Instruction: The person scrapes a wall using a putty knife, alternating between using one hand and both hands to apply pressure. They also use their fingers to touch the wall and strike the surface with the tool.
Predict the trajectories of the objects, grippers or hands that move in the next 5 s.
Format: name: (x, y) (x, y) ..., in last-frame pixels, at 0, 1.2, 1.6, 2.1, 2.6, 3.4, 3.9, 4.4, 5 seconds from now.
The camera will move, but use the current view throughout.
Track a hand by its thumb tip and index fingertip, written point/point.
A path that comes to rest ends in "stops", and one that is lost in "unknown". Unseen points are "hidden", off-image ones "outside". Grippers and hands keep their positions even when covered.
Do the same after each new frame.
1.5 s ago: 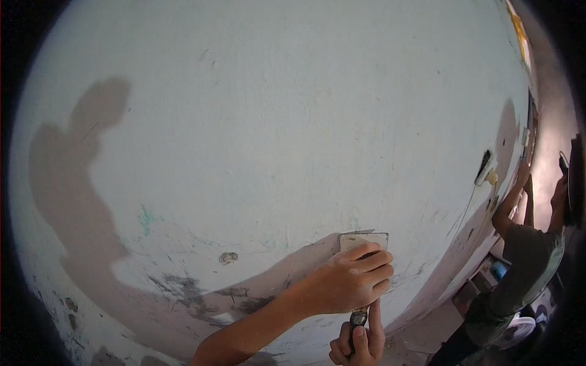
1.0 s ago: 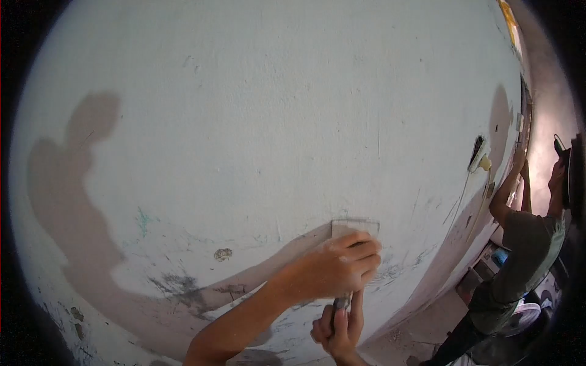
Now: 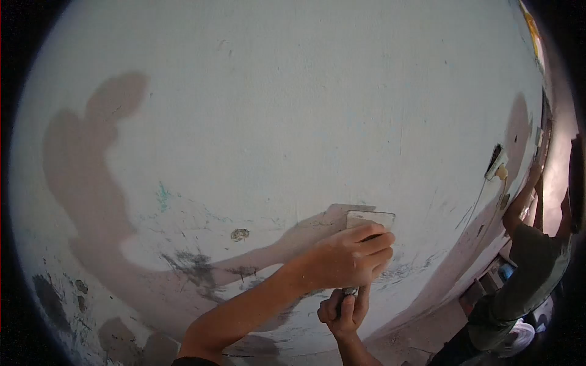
metal putty knife with black handle: (363, 252) outside outside (397, 286) (397, 281) (407, 283) (409, 275) (408, 278) (419, 269)
left hand: (375, 259)/(375, 256) outside outside (387, 321)/(394, 327) (385, 316)/(393, 323) (398, 315)/(407, 324) (401, 307)/(410, 314) (404, 309)/(413, 317) (421, 296)/(430, 303)
right hand: (353, 296)/(356, 267) outside/(336, 352) (369, 364)/outside (412, 269)/(396, 282) (412, 260)/(397, 270) (422, 262)/(408, 272) (421, 254)/(409, 262) (420, 258)/(408, 270) (426, 247)/(414, 260)

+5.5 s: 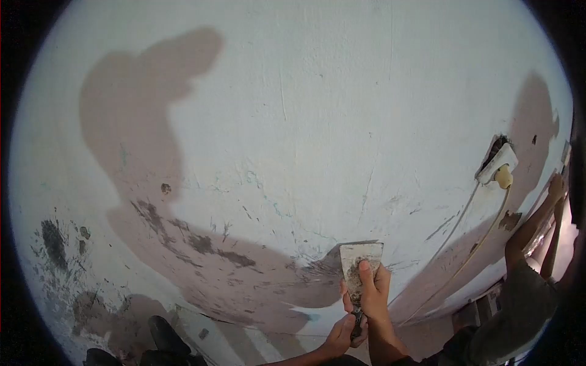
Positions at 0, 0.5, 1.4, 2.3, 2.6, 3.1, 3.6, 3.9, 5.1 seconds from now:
metal putty knife with black handle: (357, 282) (355, 280) (346, 277) (343, 284) (346, 280) (365, 306) (332, 316) (323, 319) (269, 271)
left hand: (352, 314)/(365, 324) (346, 314)/(359, 328) (335, 312)/(346, 328) (333, 315)/(341, 331) (336, 315)/(344, 332) (186, 342)/(183, 339) (171, 352)/(165, 348) (176, 348)/(165, 340) (253, 300)/(269, 306)
right hand: (367, 260)/(352, 266) (363, 256)/(345, 265) (358, 256)/(342, 263) (358, 258)/(342, 266) (359, 261)/(348, 264) (366, 295)/(356, 298) (336, 299)/(332, 301) (327, 302)/(325, 302) (263, 253)/(264, 252)

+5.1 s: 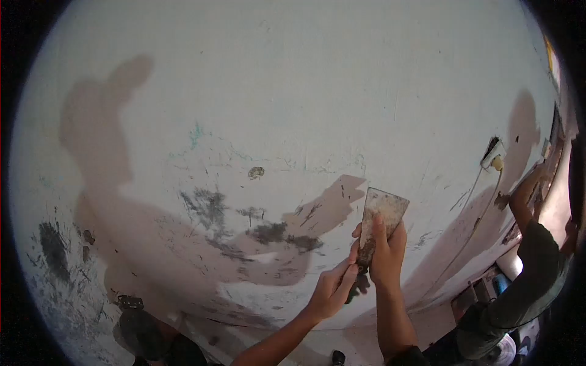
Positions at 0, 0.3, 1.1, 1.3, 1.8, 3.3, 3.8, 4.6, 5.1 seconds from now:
metal putty knife with black handle: (373, 234) (374, 218) (371, 213) (369, 215) (366, 217) (369, 208) (368, 211) (282, 342) (319, 325)
left hand: (354, 266)/(360, 272) (351, 235)/(353, 217) (356, 208)/(365, 190) (356, 208)/(365, 190) (353, 204)/(362, 190) (217, 325)/(229, 336) (227, 326)/(235, 334) (268, 333)/(272, 337) (270, 310)/(275, 319)
right hand: (381, 214)/(372, 217) (380, 187)/(375, 188) (378, 181)/(374, 181) (377, 183)/(373, 181) unknown

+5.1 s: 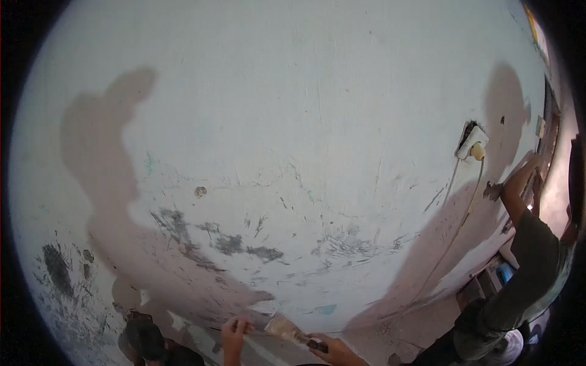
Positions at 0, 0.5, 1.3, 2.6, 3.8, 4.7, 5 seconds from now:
metal putty knife with black handle: (290, 332) (328, 278) (318, 255) (351, 262) (370, 246) (386, 253) (393, 243)
left hand: (242, 317)/(248, 326) (269, 315)/(274, 316) (262, 329)/(267, 329) (275, 332)/(279, 334) (297, 329)/(302, 330) (289, 327)/(293, 327) (292, 327)/(295, 326)
right hand: (311, 349)/(312, 337) (347, 309)/(345, 287) (331, 288)/(333, 264) (355, 290)/(363, 269) (379, 272)/(382, 253) (391, 280)/(395, 261) (401, 267)/(405, 250)

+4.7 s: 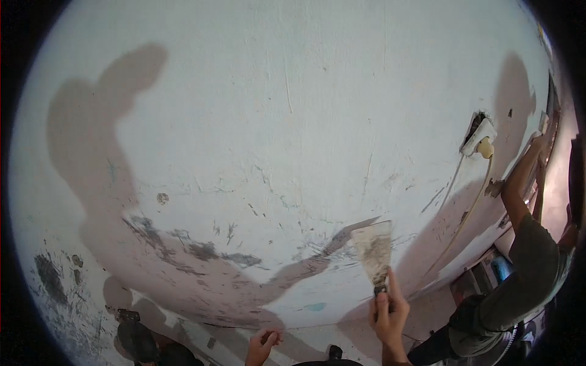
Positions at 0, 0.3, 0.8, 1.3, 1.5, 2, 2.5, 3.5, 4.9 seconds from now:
metal putty knife with black handle: (376, 262) (384, 251) (398, 249) (396, 243) (409, 249) (402, 247) (401, 241) (391, 243) (390, 244)
left hand: (274, 333)/(279, 332) (277, 333)/(281, 331) (291, 328)/(296, 329) (297, 330)/(302, 331) stops
right hand: (381, 292)/(387, 270) (393, 280)/(398, 259) (405, 278)/(411, 255) (403, 274)/(408, 252) (414, 275)/(419, 253) (409, 275)/(415, 253) (407, 268)/(412, 247) (399, 273)/(406, 250) (397, 272)/(403, 251)

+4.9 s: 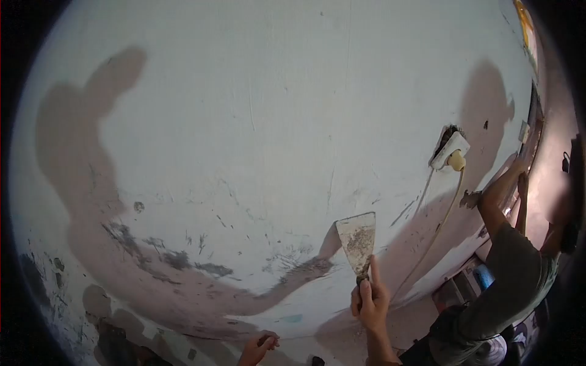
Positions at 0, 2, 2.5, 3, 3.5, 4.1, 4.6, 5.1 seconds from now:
metal putty knife with black handle: (359, 254) hidden (424, 315) (352, 277) (348, 267) (346, 277) (323, 272) (298, 256)

